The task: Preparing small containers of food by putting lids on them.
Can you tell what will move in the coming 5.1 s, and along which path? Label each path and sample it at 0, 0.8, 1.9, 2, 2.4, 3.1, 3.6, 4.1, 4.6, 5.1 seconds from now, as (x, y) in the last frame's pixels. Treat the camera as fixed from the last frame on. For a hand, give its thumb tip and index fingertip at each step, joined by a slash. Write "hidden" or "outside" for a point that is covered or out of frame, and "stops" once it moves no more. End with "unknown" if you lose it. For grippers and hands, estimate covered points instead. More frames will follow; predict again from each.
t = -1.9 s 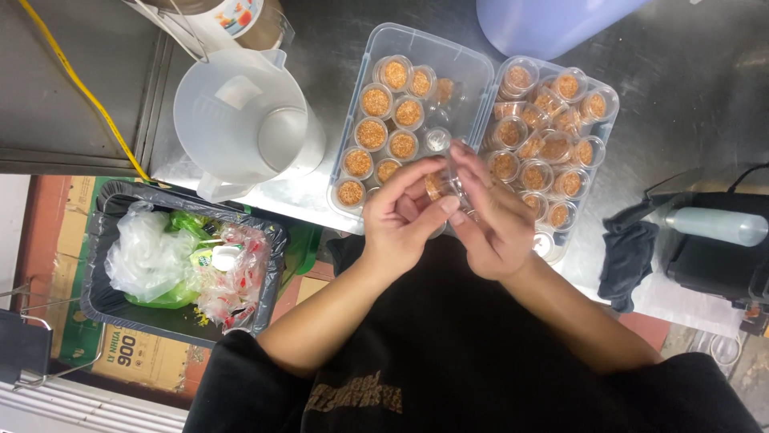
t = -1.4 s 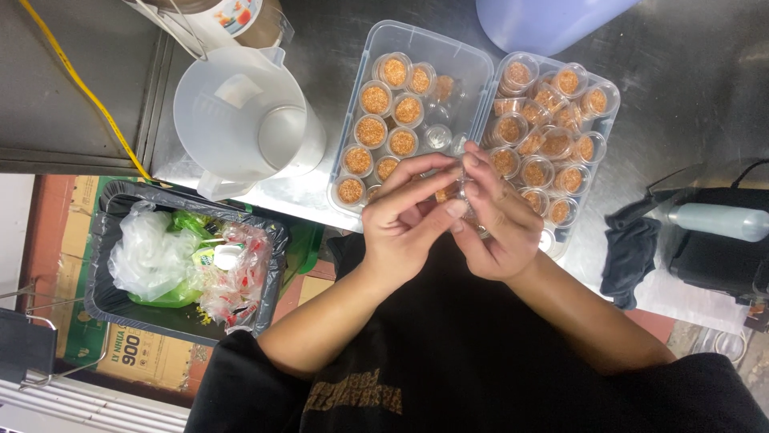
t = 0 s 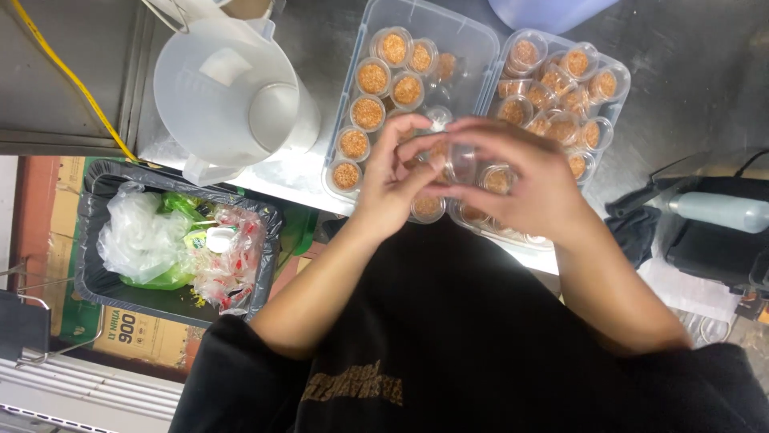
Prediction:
small clear cup of orange food: (440, 164) (426, 205) stops
small clear round lid: (459, 164) (428, 205) stops
small clear cup of orange food: (368, 113) (368, 113) (365, 118) (368, 117) (374, 108) (381, 114) (426, 154) (463, 202) (484, 240) (473, 229)
small clear round lid: hidden hidden hidden hidden hidden (437, 99) (438, 133) (476, 190) (501, 231) (482, 220)
left hand: (440, 162)/(431, 124) (421, 195)/(419, 192) (378, 150)/(358, 109) (380, 151)/(360, 108) (386, 132)/(368, 97) (392, 130)/(369, 95) (446, 166)/(420, 124) (467, 214)/(464, 168) (497, 253)/(499, 210) (462, 217)/(470, 197)
right hand: (450, 193)/(452, 136) (418, 162)/(420, 159) (433, 126)/(436, 115) (427, 132)/(434, 115) (428, 137)/(430, 124) (442, 97)/(445, 88) (458, 136)/(444, 121) (474, 227)/(492, 189) (494, 266)/(517, 232) (469, 249)/(487, 207)

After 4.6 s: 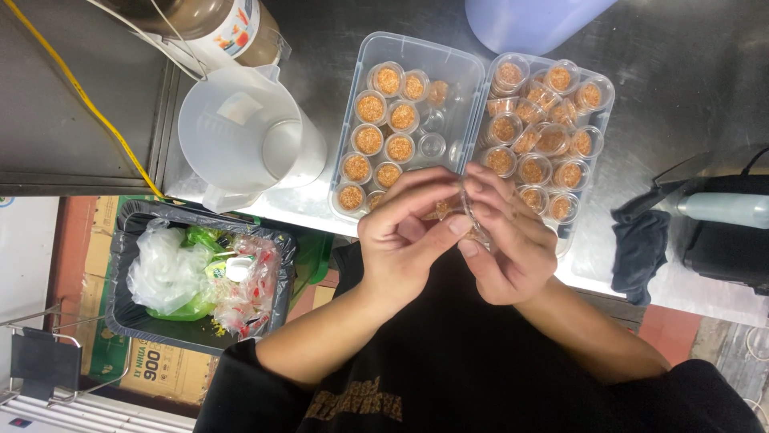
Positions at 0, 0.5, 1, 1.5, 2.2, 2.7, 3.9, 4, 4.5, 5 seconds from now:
small clear cup of orange food: (446, 210) (442, 207) (419, 173) (420, 216) stops
small clear round lid: (470, 210) (453, 204) (429, 170) (421, 217) stops
small clear cup of orange food: (356, 168) (356, 168) (356, 168) (356, 168) (347, 160) (340, 154) (421, 153) (428, 152) (399, 193) (424, 204)
small clear round lid: hidden hidden hidden hidden hidden hidden (431, 150) (439, 150) (416, 194) (440, 205)
left hand: (462, 224)/(458, 184) (434, 200)/(437, 181) (404, 158)/(409, 140) (372, 192)/(368, 171) (367, 175)/(353, 155) (364, 177)/(348, 140) (444, 177)/(411, 140) (450, 179)/(421, 139) (415, 216)/(400, 175) (438, 221)/(432, 189)
right hand: (464, 240)/(475, 202) (442, 229)/(450, 185) (420, 194)/(424, 159) (406, 195)/(411, 171) (434, 133)/(433, 134) (435, 134)/(433, 135) (446, 168)/(449, 156) (447, 177)/(447, 156) (416, 227)/(417, 191) (435, 232)/(444, 195)

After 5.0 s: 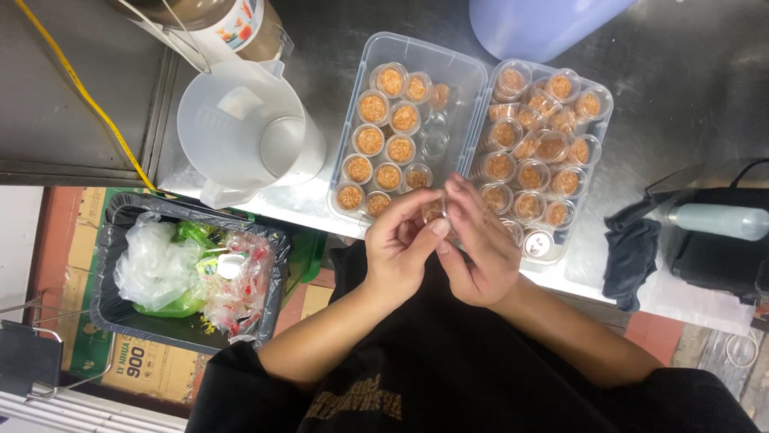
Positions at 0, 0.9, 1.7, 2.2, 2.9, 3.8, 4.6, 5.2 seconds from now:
small clear cup of orange food: (435, 213) (439, 188) (409, 178) (423, 194) (419, 187) hidden (464, 178) (584, 202)
small clear round lid: (446, 212) (447, 186) (413, 175) (427, 193) (423, 186) hidden (469, 179) (591, 205)
left hand: (441, 227)/(437, 194) (426, 193)/(430, 166) (395, 178)/(396, 164) (379, 200)/(381, 189) (402, 171)/(402, 164) (412, 175)/(411, 166) (457, 191)/(461, 162) (485, 214)/(487, 195)
right hand: (439, 238)/(451, 202) (436, 207)/(437, 174) (406, 176)/(412, 160) (425, 207)/(404, 177) (431, 206)/(412, 178) (432, 198)/(430, 189) (467, 189)/(468, 156) (564, 205)/(583, 182)

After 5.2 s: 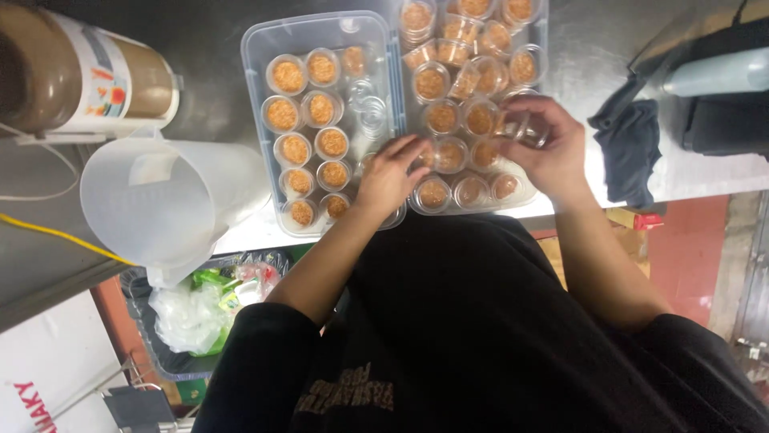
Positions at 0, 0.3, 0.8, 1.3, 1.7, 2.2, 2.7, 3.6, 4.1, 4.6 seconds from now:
small clear cup of orange food: (519, 130) (515, 148) (507, 151) (470, 153) (481, 117) (481, 117) (481, 117) hidden hidden hidden
small clear round lid: (529, 130) (525, 148) (516, 152) (477, 152) (482, 117) (482, 117) (482, 117) hidden hidden hidden
left hand: (432, 173)/(428, 151) (419, 174)/(418, 148) (411, 164)/(412, 159) (449, 192)/(446, 135) (415, 172)/(414, 138) (424, 170)/(420, 136) (417, 170)/(418, 157) (422, 149)/(410, 110) (400, 143)/(388, 109) (408, 146)/(407, 111)
right hand: (494, 146)/(506, 110) (486, 159)/(502, 126) (478, 168)/(492, 135) (443, 173)/(451, 133) (497, 120)/(498, 114) (508, 128)/(506, 125) (501, 128)/(498, 122) (406, 111)/(405, 85) (446, 145)/(418, 127) (471, 112)/(463, 99)

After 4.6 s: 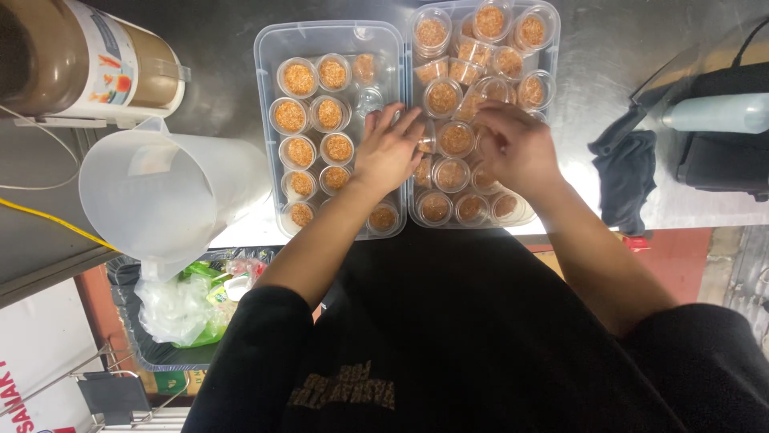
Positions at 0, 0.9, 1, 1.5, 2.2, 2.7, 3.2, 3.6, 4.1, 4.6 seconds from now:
small lidded cup of orange food: (423, 135) (439, 112) (442, 95) (434, 95) stops
small lidded cup of orange food: (495, 95) (495, 95) (495, 95) (495, 95) (495, 95) (493, 94) (540, 112) (585, 195) (544, 209) (545, 205)
left hand: (417, 156)/(420, 122) (414, 142)/(443, 111) (428, 130)/(443, 103) (421, 144)/(431, 116) (415, 144)/(421, 139) (417, 168)/(425, 139) (423, 181)/(427, 157) (437, 211)/(430, 202) (525, 223)/(529, 195) (513, 228)/(519, 206)
right hand: (485, 130)/(478, 117) (506, 166)/(505, 154) (508, 166)/(506, 154) (521, 167)/(524, 155) (515, 114)/(506, 93) (497, 107)/(485, 101) (528, 127)/(546, 119) (588, 201)/(595, 198) (542, 207)/(548, 207) (548, 204)/(560, 208)

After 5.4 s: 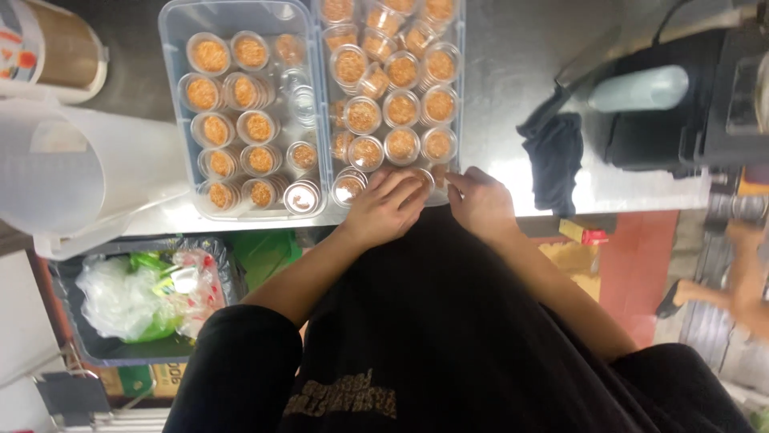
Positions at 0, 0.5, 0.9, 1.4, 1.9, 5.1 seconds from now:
small lidded cup of orange food: (440, 178) (421, 193) (421, 193) hidden hidden hidden
left hand: (420, 205)/(426, 186) (294, 187)/(289, 190) unknown
right hand: (452, 187)/(447, 174) (516, 195)/(511, 192) (365, 50)/(379, 71) (78, 90)/(125, 122) (120, 376)/(119, 369) unknown

